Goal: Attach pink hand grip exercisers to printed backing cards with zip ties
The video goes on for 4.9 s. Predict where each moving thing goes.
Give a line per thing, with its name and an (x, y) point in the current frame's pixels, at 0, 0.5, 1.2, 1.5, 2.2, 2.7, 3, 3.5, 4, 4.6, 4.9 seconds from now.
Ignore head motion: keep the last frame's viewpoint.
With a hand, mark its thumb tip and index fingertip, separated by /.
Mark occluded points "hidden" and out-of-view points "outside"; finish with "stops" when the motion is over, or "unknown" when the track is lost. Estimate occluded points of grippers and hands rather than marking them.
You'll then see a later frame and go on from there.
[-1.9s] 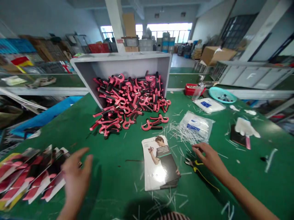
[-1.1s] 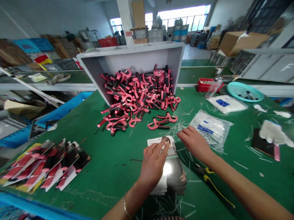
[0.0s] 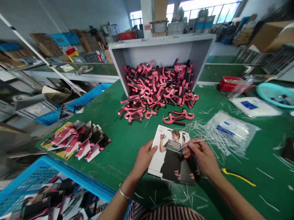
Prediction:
printed backing card: (166, 154) (160, 154) (162, 157) (162, 159) (163, 164) (163, 165) (161, 162) (162, 160) (159, 160) (167, 154) (165, 150)
white zip tie: (189, 144) (181, 148) (185, 164) (184, 164) (169, 155) (168, 157) (164, 157) (165, 157) hidden hidden hidden
left hand: (158, 147)/(159, 140) (152, 145)/(155, 142) (162, 156)/(161, 156) (162, 159)/(161, 158) (154, 178)/(165, 165) (157, 176)/(165, 170) (160, 166)/(166, 163) (160, 165)/(163, 167) (151, 155)/(154, 152) (160, 151)/(158, 145) (152, 148)/(152, 143)
right hand: (190, 143)/(189, 144) (175, 146)/(173, 144) (176, 157)/(172, 155) (174, 160)/(170, 157) (171, 155)/(167, 154) (172, 156)/(168, 155) (168, 157)/(164, 157) (167, 158)/(163, 158) (164, 159)/(162, 161) (193, 129)/(190, 131) (192, 126)/(192, 129)

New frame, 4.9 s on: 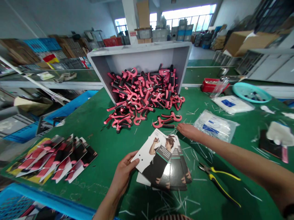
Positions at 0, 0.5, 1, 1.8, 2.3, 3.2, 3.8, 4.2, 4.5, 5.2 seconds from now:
printed backing card: (154, 158) (165, 173) (162, 179) (170, 184) (170, 191) (167, 193) (167, 197) (167, 198) (167, 198) (154, 156)
white zip tie: hidden (176, 142) (167, 168) (161, 151) (158, 156) hidden hidden hidden hidden (134, 159)
left hand: (139, 158)/(140, 152) (149, 161)/(150, 157) (153, 163)/(154, 157) (145, 180)/(151, 181) (150, 175)/(155, 177) (150, 178)/(154, 178) (151, 181)/(155, 182) (149, 183)/(152, 184) (151, 182)/(152, 176) (139, 167)/(136, 165)
right hand: (180, 128)/(180, 131) (174, 142)/(174, 142) (163, 164)/(158, 161) (160, 156)/(162, 157) (156, 161)/(158, 161) (157, 167)/(155, 169) (156, 169)/(153, 173) (156, 169)/(154, 172) (155, 177)/(153, 175) (172, 132)/(170, 130)

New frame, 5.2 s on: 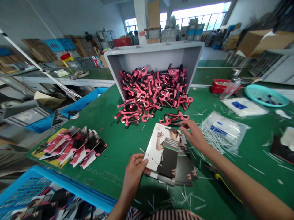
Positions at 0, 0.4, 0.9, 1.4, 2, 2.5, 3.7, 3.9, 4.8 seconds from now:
pink and black hand grip exerciser: (168, 121) (167, 120) (161, 144) (163, 152) (164, 150) stops
white zip tie: (144, 152) (151, 165) (151, 166) (151, 166) hidden hidden hidden hidden hidden
left hand: (148, 159)/(145, 157) (154, 168)/(152, 165) (152, 147)/(153, 139) (158, 145)/(161, 142) (164, 147)/(165, 146) (165, 148)/(166, 148) stops
right hand: (180, 130)/(178, 128) (172, 123)/(173, 121) (172, 144)/(168, 152) (169, 159)/(168, 160) (167, 150)/(166, 153) (165, 151)/(166, 155) stops

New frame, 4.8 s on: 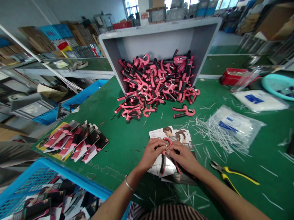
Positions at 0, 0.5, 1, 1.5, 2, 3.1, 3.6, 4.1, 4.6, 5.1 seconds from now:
printed backing card: (164, 152) (164, 151) (163, 153) (164, 154) (165, 153) (166, 153) (166, 155) (170, 152) (165, 156) (172, 156)
pink and black hand grip exerciser: (166, 149) (168, 148) (165, 152) (165, 151) (166, 150) (167, 151) (167, 153) (170, 146) (165, 154) (173, 159)
yellow and black cutting pliers: (225, 172) (225, 172) (225, 172) (225, 172) (225, 172) (225, 172) (225, 172) (225, 172) (223, 170) (193, 182)
white zip tie: hidden hidden hidden hidden hidden hidden hidden (172, 156) (171, 164) (170, 173)
white zip tie: hidden hidden hidden (160, 172) (162, 165) hidden hidden hidden hidden hidden
left hand: (166, 147)/(169, 147) (169, 154)/(170, 156) (162, 173)/(159, 167) (161, 166)/(164, 167) (163, 164)/(165, 164) (167, 168)/(167, 168) (166, 170)/(166, 169) (160, 160)/(159, 158) (162, 160)/(158, 151) (167, 167)/(161, 153)
right hand: (167, 151)/(169, 156) (169, 149)/(168, 149) (168, 171)/(169, 170) (169, 166)/(167, 166) (169, 165)/(168, 166) (170, 166)/(171, 168) (169, 169)/(170, 171) (177, 161)/(176, 163) (232, 185)/(226, 175) (206, 200)/(192, 192)

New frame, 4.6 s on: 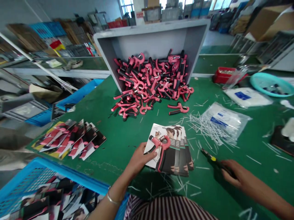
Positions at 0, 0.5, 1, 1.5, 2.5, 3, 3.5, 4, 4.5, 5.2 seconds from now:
printed backing card: (161, 148) (166, 147) (167, 147) (164, 132) (165, 132) (152, 127) (128, 126) (106, 126) stops
printed backing card: (170, 152) (170, 152) (170, 152) (170, 152) (170, 152) (170, 152) (170, 152) (179, 140) (176, 133) (157, 137)
pink and black hand grip exerciser: (160, 147) (167, 150) (167, 150) (162, 130) (162, 132) (153, 127) (128, 126) (104, 125) stops
yellow and black cutting pliers: (214, 160) (185, 169) (182, 164) (171, 166) (169, 164) (160, 180) (210, 168) stops
white zip tie: (166, 155) (164, 163) (164, 162) hidden hidden hidden hidden hidden hidden hidden
white zip tie: hidden hidden hidden hidden hidden hidden hidden hidden (181, 123) (184, 131)
left hand: (158, 152)/(154, 145) (161, 157)/(157, 145) (162, 156)/(158, 145) (156, 137)/(155, 132) (155, 141)/(155, 136) (152, 135)/(149, 130) unknown
right hand: (222, 172)/(217, 165) (195, 182)/(184, 178) (186, 171)/(184, 173) (175, 182)/(165, 177) (174, 173)/(164, 178) (163, 186)/(162, 184) (215, 161)/(211, 151) (207, 115)/(205, 117) (183, 133)/(179, 130) (182, 133)/(181, 134)

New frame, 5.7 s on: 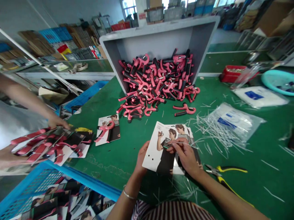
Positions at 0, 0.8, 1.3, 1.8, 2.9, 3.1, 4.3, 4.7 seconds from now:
printed backing card: (160, 147) (163, 150) (164, 150) (161, 148) (163, 141) (167, 142) (183, 153) (185, 156)
white zip tie: (180, 144) (173, 147) (172, 145) (173, 149) hidden hidden hidden hidden
left hand: (155, 144)/(156, 141) (158, 150)/(159, 144) (156, 158)/(162, 152) (157, 153)/(162, 152) (161, 144)/(161, 137) (165, 148)/(165, 139) (178, 152)/(175, 144) (178, 157)/(177, 151)
right hand: (175, 143)/(173, 143) (170, 148)/(168, 148) (171, 147)/(168, 147) (168, 149)/(162, 149) (169, 146)/(167, 140) (173, 147)/(169, 145) (185, 151)/(183, 147) (186, 153)/(183, 150)

